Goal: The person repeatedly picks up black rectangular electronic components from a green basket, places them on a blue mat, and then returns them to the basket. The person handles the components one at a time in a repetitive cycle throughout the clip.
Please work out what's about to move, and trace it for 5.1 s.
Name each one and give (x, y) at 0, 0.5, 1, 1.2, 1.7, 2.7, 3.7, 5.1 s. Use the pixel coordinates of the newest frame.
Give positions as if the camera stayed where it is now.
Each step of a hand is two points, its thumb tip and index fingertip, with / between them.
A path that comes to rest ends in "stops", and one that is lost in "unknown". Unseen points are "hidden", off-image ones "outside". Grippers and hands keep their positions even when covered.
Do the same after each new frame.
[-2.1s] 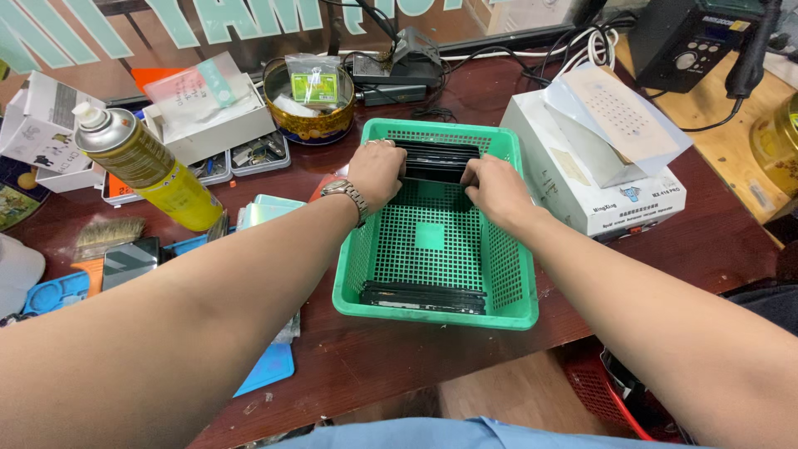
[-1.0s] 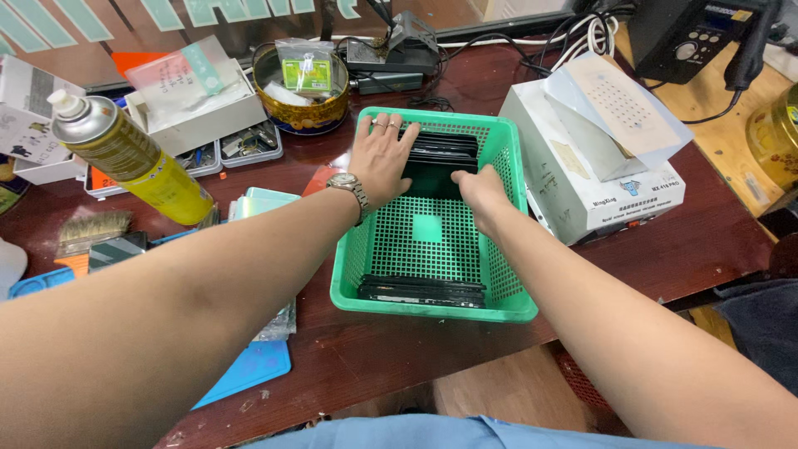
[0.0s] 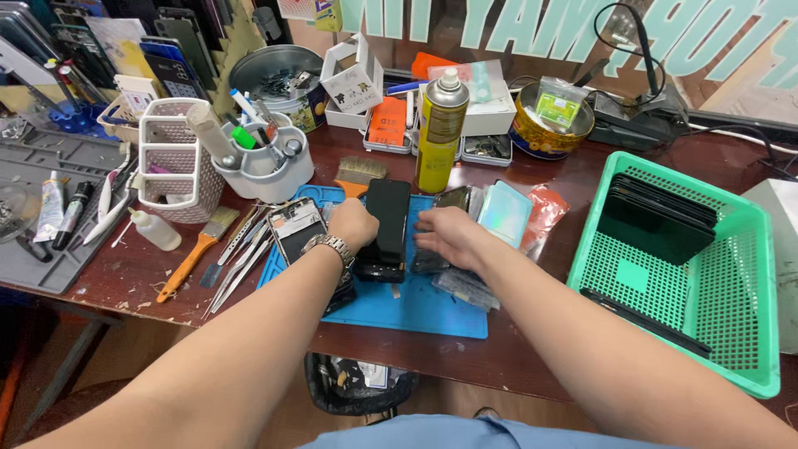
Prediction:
black phone screen: (385, 221) (399, 222) (416, 185) (420, 182) (473, 220) (676, 222) (657, 236) (657, 236)
black phone screen with white sticker: hidden (382, 249) (382, 249) (382, 249) (382, 249) (382, 249) (382, 249) (419, 197)
left hand: (365, 218)/(360, 218) (372, 222)/(370, 224) (398, 187)/(407, 176) (401, 181)/(411, 171) (477, 201)/(476, 199) (635, 204)/(640, 197) (591, 205)/(590, 197) (414, 196)/(421, 186)
right hand: (421, 214)/(415, 217) (409, 236)/(416, 225) (436, 205)/(429, 201) (439, 200)/(437, 196) (506, 182)/(504, 156) (732, 234)/(732, 227) (604, 208)/(617, 189) (442, 199)/(439, 191)

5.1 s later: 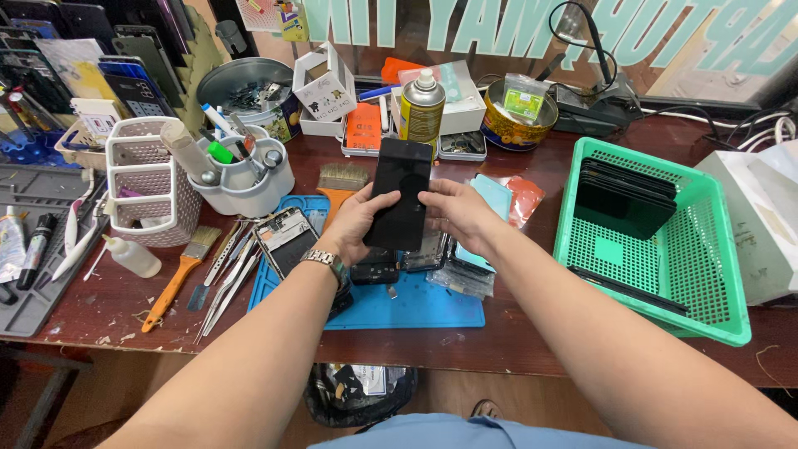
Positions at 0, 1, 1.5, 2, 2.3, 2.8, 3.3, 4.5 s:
black phone screen with white sticker: (400, 195) (543, 192) (658, 199) (641, 204) (638, 207) (629, 215) stops
black phone screen: (375, 259) (375, 259) (375, 259) (375, 259) (375, 259) (375, 259) (375, 259) (398, 212)
left hand: (395, 194)/(400, 185) (511, 184)/(508, 173) (627, 183)/(628, 173) (609, 188)/(615, 186) (601, 185)/(614, 177) (620, 186)/(627, 169) (438, 199)/(430, 186) (424, 201)/(390, 183)
right hand: (422, 195)/(417, 189) (573, 181)/(566, 175) (699, 198)/(692, 186) (681, 212)/(682, 203) (673, 209)/(678, 196) (634, 187)/(647, 169) (473, 200)/(472, 187) (432, 170)/(416, 185)

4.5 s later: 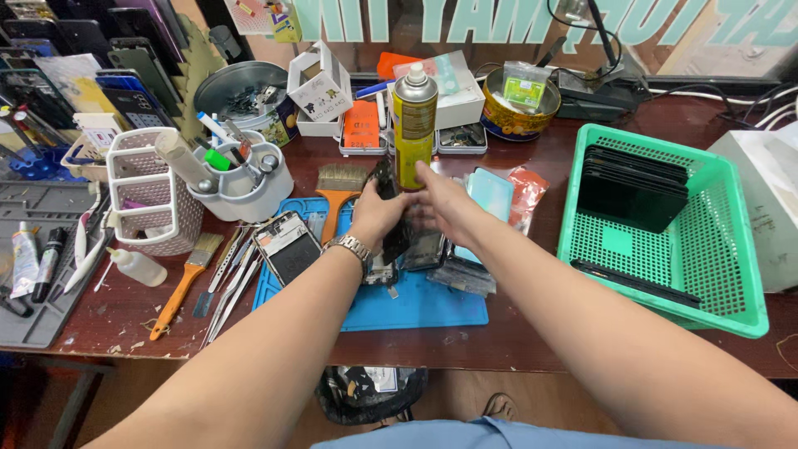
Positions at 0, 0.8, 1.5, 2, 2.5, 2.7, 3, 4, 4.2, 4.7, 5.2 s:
black phone screen: (390, 210) (470, 190) (619, 188) (637, 191) (626, 197) (628, 198) (627, 197) (632, 207) stops
left hand: (416, 197)/(382, 180) (466, 174)/(475, 182) (621, 179)/(623, 164) (630, 172)/(631, 163) (602, 181)/(613, 174) (603, 181)/(619, 170) (602, 179)/(618, 166) (571, 170)/(567, 160) (483, 186)/(478, 181) (399, 245)/(358, 209) (388, 217)/(361, 207)
right hand: (421, 165)/(408, 181) (501, 172)/(496, 159) (680, 165)/(669, 154) (705, 178)/(694, 169) (681, 200)/(682, 190) (685, 203)/(688, 183) (682, 203)/(686, 182) (587, 169)/(595, 156) (523, 182)/(527, 171) (420, 214)/(420, 207) (403, 231)/(400, 227)

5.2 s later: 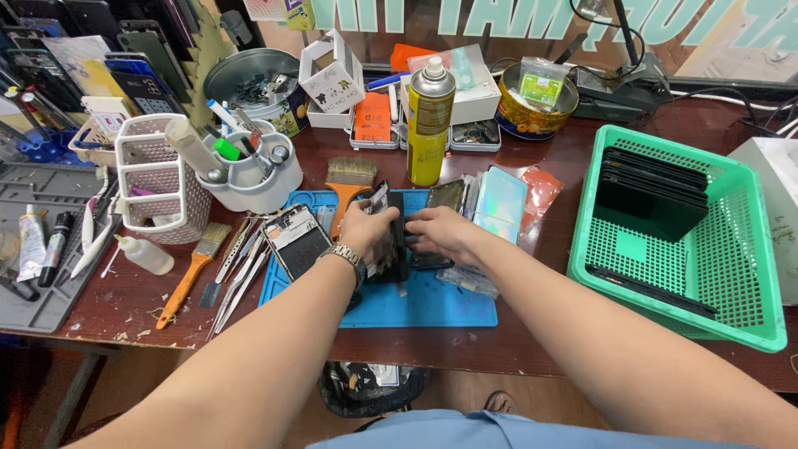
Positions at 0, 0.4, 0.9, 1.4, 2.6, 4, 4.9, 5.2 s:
black phone screen with silver back: (378, 231) (411, 202) (429, 208) (495, 188) (680, 203) (656, 211) stops
black phone screen: (394, 243) (394, 243) (394, 243) (394, 243) (394, 243) (394, 243) (437, 175) (535, 171)
left hand: (395, 211)/(367, 200) (407, 188)/(414, 179) (422, 170)/(438, 182) (461, 198)/(460, 190) (622, 186)/(633, 176) (406, 237)/(354, 209) (411, 161)/(412, 153) (496, 151)/(493, 147)
right hand: (410, 226)/(406, 221) (426, 193)/(419, 182) (459, 166)/(472, 121) (542, 161)/(536, 154) (702, 212)/(712, 196) (418, 225)/(415, 220) (468, 170)/(446, 173) (563, 178)/(547, 165)

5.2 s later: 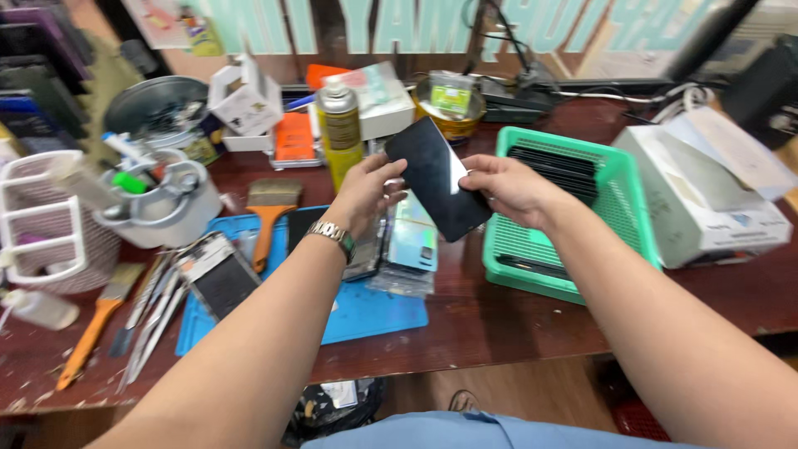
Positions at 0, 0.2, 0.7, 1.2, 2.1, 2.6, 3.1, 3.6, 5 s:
black phone screen: (438, 178) (521, 179) (551, 204) (555, 204) (550, 212) (550, 212) (550, 212) (550, 212) hidden
black phone screen: (303, 231) (303, 231) (303, 231) (303, 231) (303, 231) (303, 231) (334, 215) (351, 190) (541, 210)
left hand: (404, 163)/(404, 160) (474, 160)/(473, 132) (526, 185)/(533, 184) (529, 176)/(530, 176) (350, 229)/(321, 216) (340, 261)/(284, 239) (344, 203)/(325, 211) (332, 199)/(337, 191) (519, 199)/(517, 209)
right hand: (464, 182)/(452, 171) (542, 180)/(531, 169) (587, 202)/(574, 194) (588, 203)/(587, 183) (406, 202)/(403, 197) (367, 225)/(364, 222) (348, 231)/(341, 221) (375, 209)/(363, 205) (579, 203)/(573, 191)

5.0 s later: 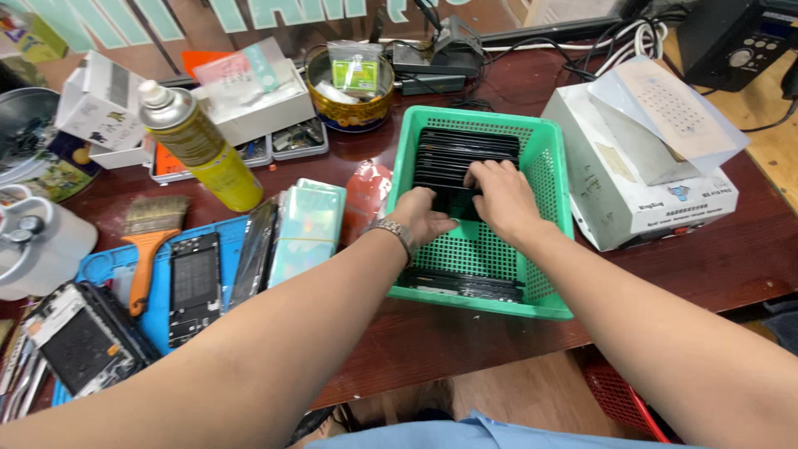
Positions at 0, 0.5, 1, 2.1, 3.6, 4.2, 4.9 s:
black phone screen: (196, 288) (196, 288) (196, 288) (198, 241) (408, 168) (486, 196) (463, 202)
left hand: (431, 192)/(436, 200) (431, 177)/(441, 188) (263, 175)/(280, 181) (155, 245)/(177, 236) (377, 159)/(403, 159) (438, 184)/(434, 192) (441, 193)/(444, 203)
right hand: (480, 199)/(472, 185) (460, 181)/(464, 159) (295, 186)/(299, 175) (203, 248)/(218, 225) (429, 148)/(420, 153) (495, 185)/(493, 174) (476, 192)/(474, 159)

